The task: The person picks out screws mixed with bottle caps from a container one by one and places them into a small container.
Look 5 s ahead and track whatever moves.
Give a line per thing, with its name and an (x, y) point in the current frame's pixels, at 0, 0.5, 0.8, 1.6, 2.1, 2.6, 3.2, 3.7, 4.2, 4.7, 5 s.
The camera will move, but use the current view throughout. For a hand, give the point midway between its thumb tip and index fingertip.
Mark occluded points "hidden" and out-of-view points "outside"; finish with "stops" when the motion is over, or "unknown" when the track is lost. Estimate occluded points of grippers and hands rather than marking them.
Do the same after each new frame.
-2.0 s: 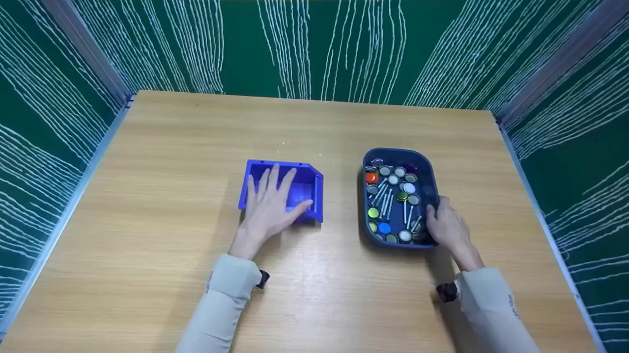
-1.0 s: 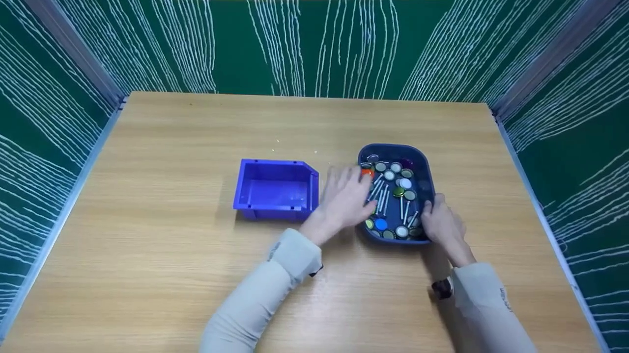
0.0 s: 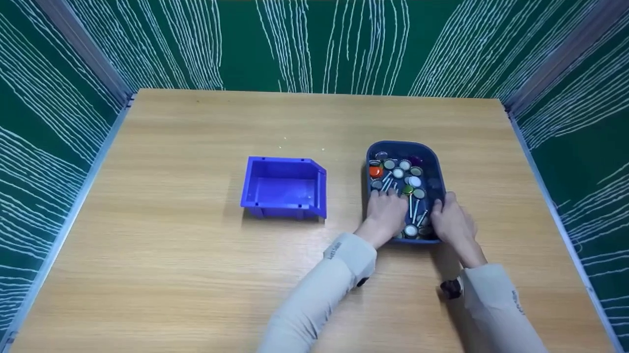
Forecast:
long silver screw: hidden hidden hidden hidden (404, 200) (401, 181) (352, 166) (298, 164) (307, 197) stops
left hand: (415, 207) (410, 204) (409, 210) (410, 209) (412, 195) (409, 185) (365, 173) (311, 170) (302, 181) (322, 174) (347, 172)

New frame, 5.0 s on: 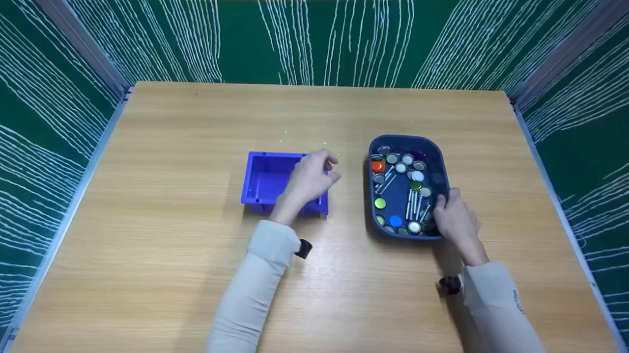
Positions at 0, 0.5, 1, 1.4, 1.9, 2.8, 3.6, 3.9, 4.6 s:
long silver screw: (408, 204) (408, 204) (408, 204) (408, 204) (404, 195) hidden (418, 195) (420, 192) (397, 167)
left hand: (350, 166) (397, 179) (431, 203) (429, 213) (420, 214) (417, 210) (420, 200) (426, 199) (408, 176)

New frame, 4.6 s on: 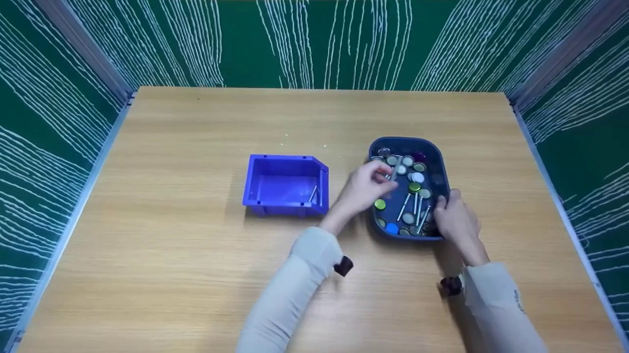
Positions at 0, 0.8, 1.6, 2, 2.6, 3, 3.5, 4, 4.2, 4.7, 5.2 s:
long silver screw: (396, 168) (329, 162) (293, 175) (308, 193) stops
left hand: (408, 177) (343, 172) (298, 182) (307, 174) (342, 160) (381, 164) (411, 180) (419, 197) (418, 197) (414, 204) (410, 208)

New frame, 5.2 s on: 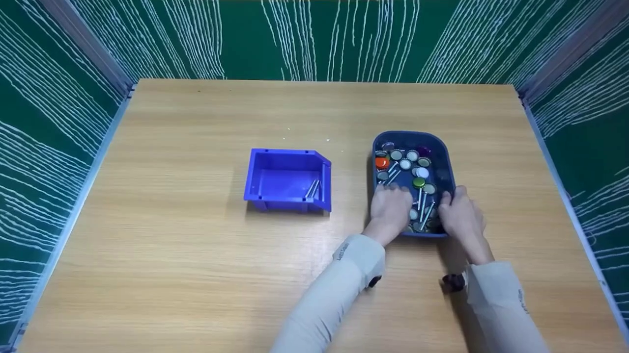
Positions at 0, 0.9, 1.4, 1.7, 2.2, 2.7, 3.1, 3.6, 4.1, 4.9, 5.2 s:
long silver screw: hidden (419, 185) (419, 182) (418, 179) (399, 163) (352, 150) (321, 150) (292, 163) (308, 186) stops
left hand: (415, 203) (424, 189) (432, 185) (429, 183) (413, 169) (366, 157) (336, 157) (304, 169) (301, 167) (353, 156) (384, 162)

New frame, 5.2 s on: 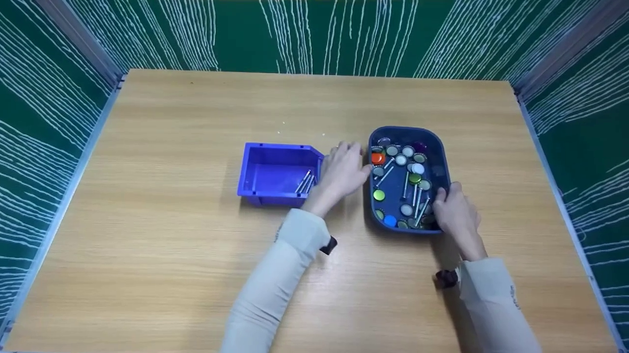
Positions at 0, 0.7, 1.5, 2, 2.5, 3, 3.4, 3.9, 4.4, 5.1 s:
long silver screw: (419, 202) hidden hidden hidden (417, 191) (419, 187) (417, 181) (407, 166) (370, 138) (314, 139)
left hand: (380, 157) (437, 200) (423, 206) (419, 200) (418, 196) (427, 189) (429, 184) (418, 171) (382, 143) (326, 144)

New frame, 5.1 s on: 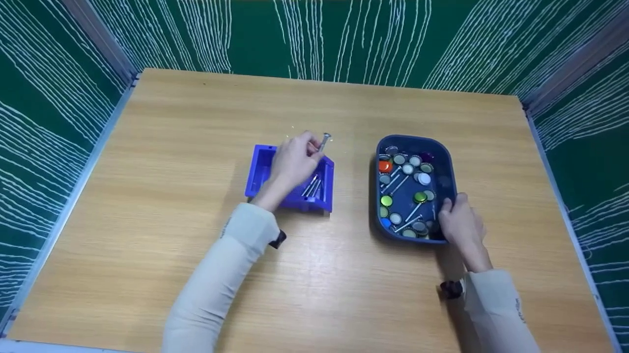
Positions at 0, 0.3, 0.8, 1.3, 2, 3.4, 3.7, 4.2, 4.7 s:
long silver screw: (323, 143) (305, 160) (295, 184) stops
left hand: (334, 149) (314, 165) (304, 168) (354, 169) (422, 200) (420, 219) (421, 220) (420, 221) (428, 209)

